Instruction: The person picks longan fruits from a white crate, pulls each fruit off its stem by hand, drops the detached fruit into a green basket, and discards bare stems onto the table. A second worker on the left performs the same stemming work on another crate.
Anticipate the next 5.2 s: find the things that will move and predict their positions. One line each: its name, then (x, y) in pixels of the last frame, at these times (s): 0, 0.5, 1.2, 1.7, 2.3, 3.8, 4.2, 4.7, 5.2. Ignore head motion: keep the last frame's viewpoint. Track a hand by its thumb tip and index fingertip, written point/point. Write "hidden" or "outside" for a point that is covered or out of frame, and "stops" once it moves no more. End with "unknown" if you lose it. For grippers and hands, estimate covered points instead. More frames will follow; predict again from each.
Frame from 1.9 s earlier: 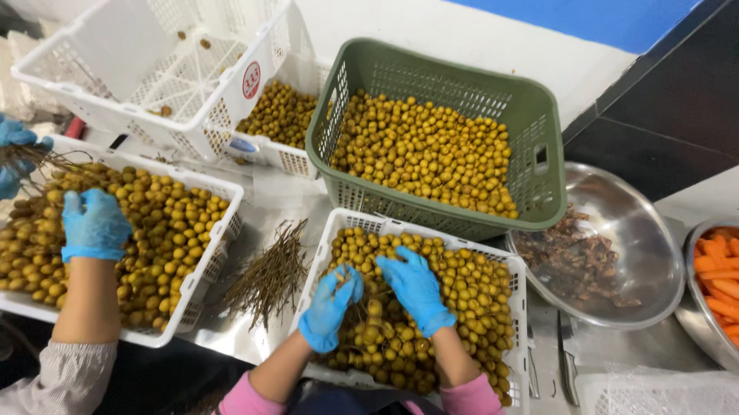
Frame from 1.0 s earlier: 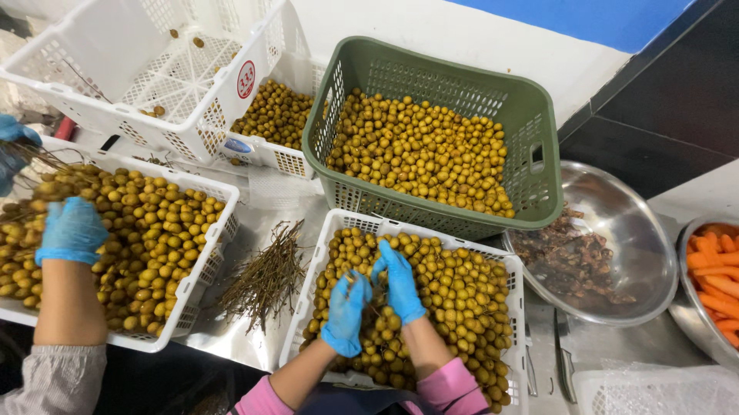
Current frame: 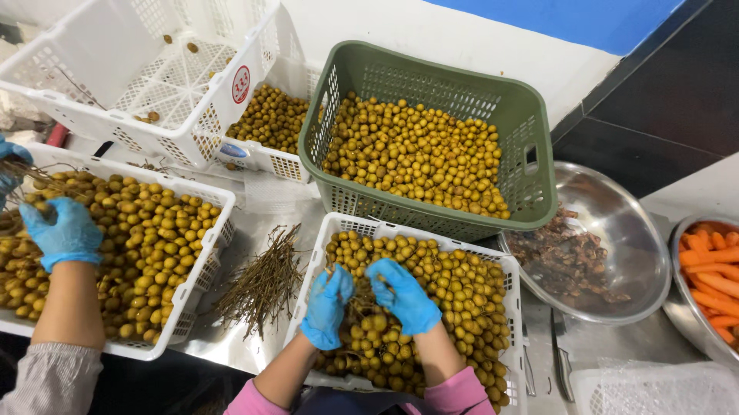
bunch of longan stems: (360, 299) (347, 294) (362, 290) (360, 291) (360, 290) (356, 273) (349, 277) (361, 265) (358, 258)
left hand: (337, 268)/(339, 283) (322, 255)/(328, 271) (332, 246)/(337, 260) (337, 263)/(343, 274) (332, 253)/(338, 271) (344, 231)/(350, 239) (333, 219)/(334, 219) (346, 227)/(347, 232) (348, 215)/(353, 231)
right hand: (376, 268)/(371, 274) (354, 294)/(351, 277) (368, 284)/(359, 278) (374, 283)/(368, 264) (378, 273)/(376, 255) (355, 300)/(370, 289) (358, 310)/(375, 317) (378, 307)/(397, 292) (361, 291)/(355, 265)

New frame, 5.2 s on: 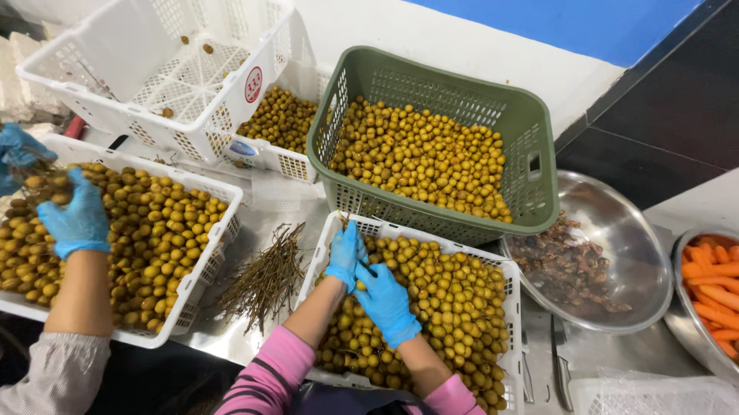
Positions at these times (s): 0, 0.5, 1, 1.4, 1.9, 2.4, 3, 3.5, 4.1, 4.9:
bunch of longan stems: (360, 259) (337, 250) (351, 259) (347, 273) (342, 277) (322, 299) (329, 321) (345, 287) (348, 288) (355, 280)
left hand: (352, 216)/(356, 233) (326, 206)/(338, 209) (335, 223)/(342, 236) (336, 225)/(340, 239) (329, 224)/(335, 239) (297, 254)/(303, 270) (310, 280)/(315, 298) (314, 232)/(318, 254) (318, 239)/(318, 263) (314, 239)/(321, 266)
right hand: (362, 292)/(357, 266) (356, 315)/(358, 313) (356, 288)/(364, 260) (344, 296)/(347, 289) (366, 294)/(356, 289) (391, 295)/(390, 275) (298, 171)/(301, 121) (352, 318)/(340, 300) (366, 303)/(359, 295) (366, 290)/(358, 271)

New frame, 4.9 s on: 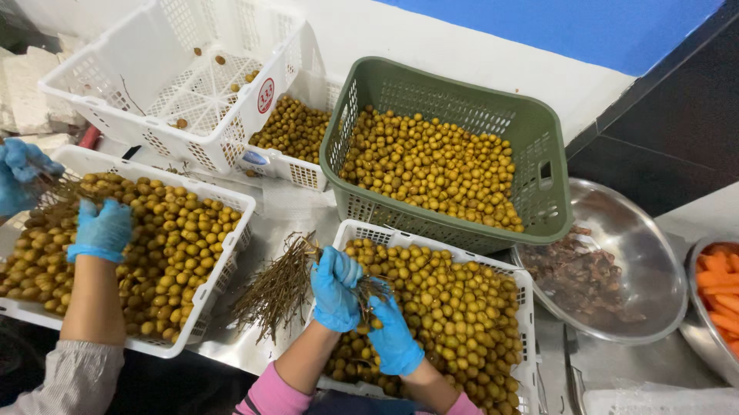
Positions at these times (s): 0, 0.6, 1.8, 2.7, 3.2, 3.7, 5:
bunch of longan stems: (365, 288) (382, 301) (365, 289) (291, 269) hidden hidden hidden
left hand: (325, 247)/(332, 274) (368, 285)/(368, 302) (323, 262)/(332, 285) (295, 262)/(278, 233) (343, 320)/(347, 310) (347, 316)/(345, 305) (403, 327)/(392, 267)
right hand: (376, 298)/(368, 279) (397, 276)/(389, 275) (391, 295)/(389, 268) (363, 371)/(367, 361) (361, 372)/(367, 360) (366, 354)/(366, 342) (390, 307)/(399, 303)

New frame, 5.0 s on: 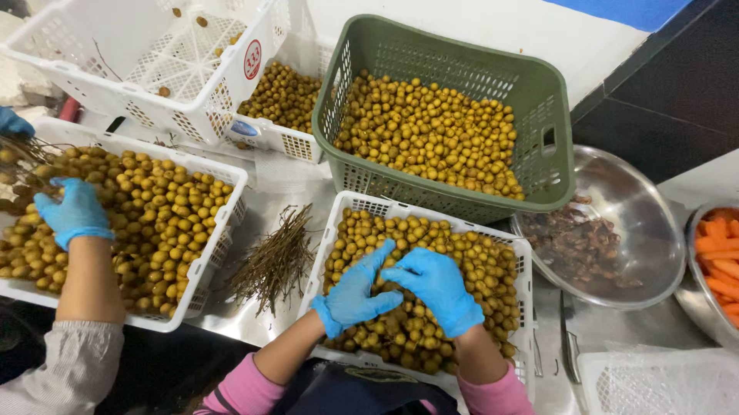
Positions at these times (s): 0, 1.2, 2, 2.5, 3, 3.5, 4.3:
single longan fruit: hidden (416, 287) (417, 287) (418, 287) (412, 284) (408, 304) hidden
left hand: (401, 298)/(390, 239) (361, 287)/(364, 277) (383, 256)/(382, 251) (335, 254)/(345, 255) (323, 254)/(334, 270) (323, 262)/(333, 277) (325, 267)/(333, 280)
right hand: (388, 279)/(398, 275) (412, 292)/(406, 276) (441, 258)/(426, 254) (422, 291)/(407, 265) (408, 286)/(411, 282) (396, 314)/(402, 293) (400, 301)/(401, 294)

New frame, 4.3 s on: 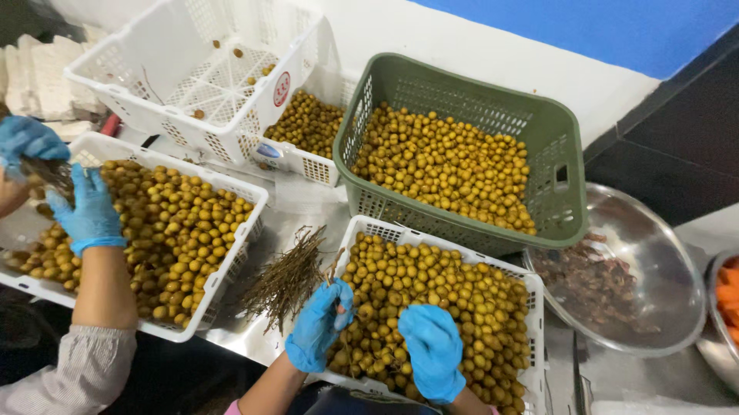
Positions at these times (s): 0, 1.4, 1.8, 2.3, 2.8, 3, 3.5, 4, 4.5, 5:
small bunch of longan stems: (338, 294) (351, 300) (354, 302) (353, 299) (353, 300) (351, 309) (357, 295) (357, 294) (360, 291) (355, 289)
left hand: (334, 288)/(342, 302) (330, 275)/(340, 290) (345, 283)/(352, 301) (337, 274)/(345, 289) (338, 273)/(345, 287) (332, 277)/(340, 292) (339, 272)/(348, 286) (335, 268)/(347, 281) (328, 252)/(337, 267) (333, 253)/(340, 265)
right hand: (407, 328)/(409, 321) (374, 307)/(363, 297) (371, 310)/(363, 305) (375, 312)/(363, 307) (376, 313)/(363, 311) (392, 302)/(396, 273) (374, 309)/(371, 288) (371, 306)/(373, 303) (398, 292)/(389, 288) (371, 289)/(372, 280)

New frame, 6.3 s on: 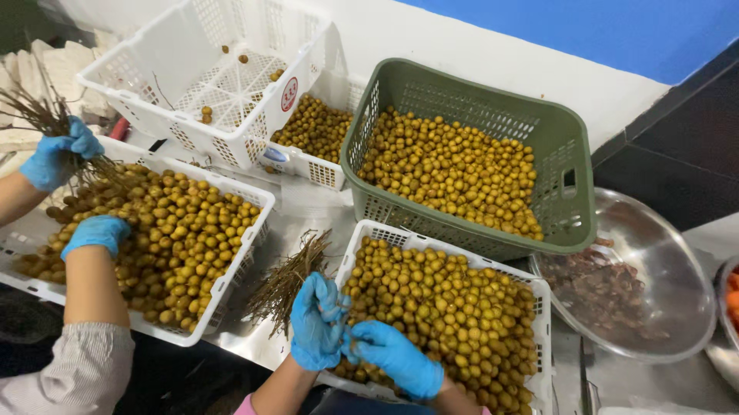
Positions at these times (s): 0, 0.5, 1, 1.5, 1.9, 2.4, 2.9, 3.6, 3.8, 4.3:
small bunch of longan stems: (339, 317) (332, 330) (338, 350) (304, 273) hidden hidden hidden hidden hidden hidden
left hand: (312, 281)/(320, 301) (294, 286)/(299, 307) (340, 349)/(343, 335) (319, 296)/(321, 278) (370, 370)/(371, 363) (381, 362)/(386, 355) (335, 300)/(335, 292) (374, 360)/(386, 332) (376, 363)/(387, 346) (376, 347)/(379, 347)
right hand: (355, 347)/(347, 342) (372, 355)/(362, 324) (385, 313)/(379, 306) (399, 385)/(402, 370) (402, 382)/(396, 365) (382, 357)/(381, 346) (351, 310)/(366, 304) (387, 355)/(391, 350) (381, 362)/(392, 358) (375, 359)/(385, 350)

